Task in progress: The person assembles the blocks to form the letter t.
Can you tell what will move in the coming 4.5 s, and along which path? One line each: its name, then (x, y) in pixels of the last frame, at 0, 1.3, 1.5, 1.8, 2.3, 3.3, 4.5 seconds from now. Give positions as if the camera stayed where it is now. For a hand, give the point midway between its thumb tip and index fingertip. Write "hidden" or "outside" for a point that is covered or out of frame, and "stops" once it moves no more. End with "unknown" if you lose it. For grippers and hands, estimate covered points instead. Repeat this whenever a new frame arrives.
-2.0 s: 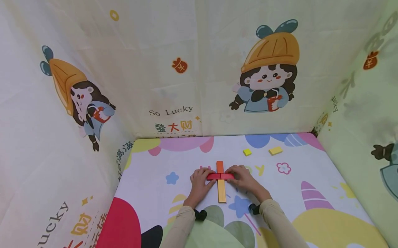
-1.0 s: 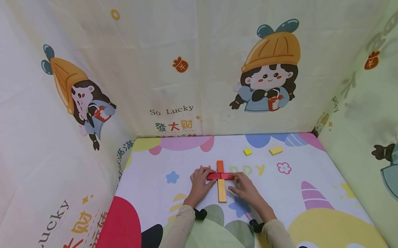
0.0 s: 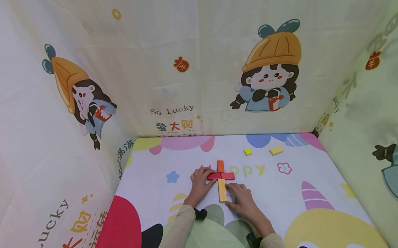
right hand: (225, 196) (232, 177) (231, 177) (230, 178) (229, 178) (225, 168) (221, 166)

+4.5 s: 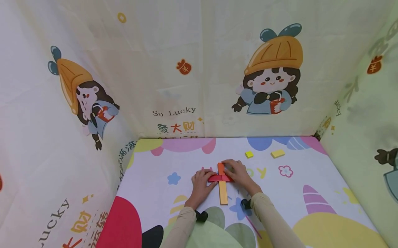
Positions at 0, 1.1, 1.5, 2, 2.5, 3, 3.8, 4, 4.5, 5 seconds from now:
right hand: (223, 168) (222, 168) (223, 168) (226, 166) (237, 159) (246, 156) (249, 156) stops

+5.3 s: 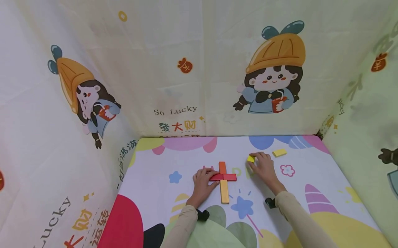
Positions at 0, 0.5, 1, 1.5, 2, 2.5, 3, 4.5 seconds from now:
small yellow square block: (251, 159) (252, 165) (252, 172) (248, 180) (242, 188) (238, 194) (234, 200) (231, 209)
right hand: (251, 160) (252, 165) (251, 173) (247, 183) (241, 190) (236, 197) (232, 202) (232, 213)

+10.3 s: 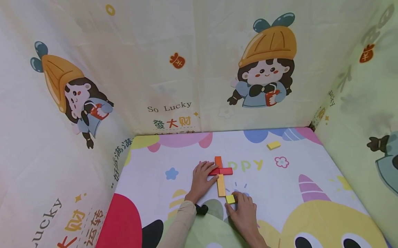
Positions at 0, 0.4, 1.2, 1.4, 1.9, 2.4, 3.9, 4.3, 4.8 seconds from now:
right hand: (230, 202) (227, 204) (224, 206) (224, 205) (224, 205) (224, 205) (248, 186) (256, 176) (262, 165)

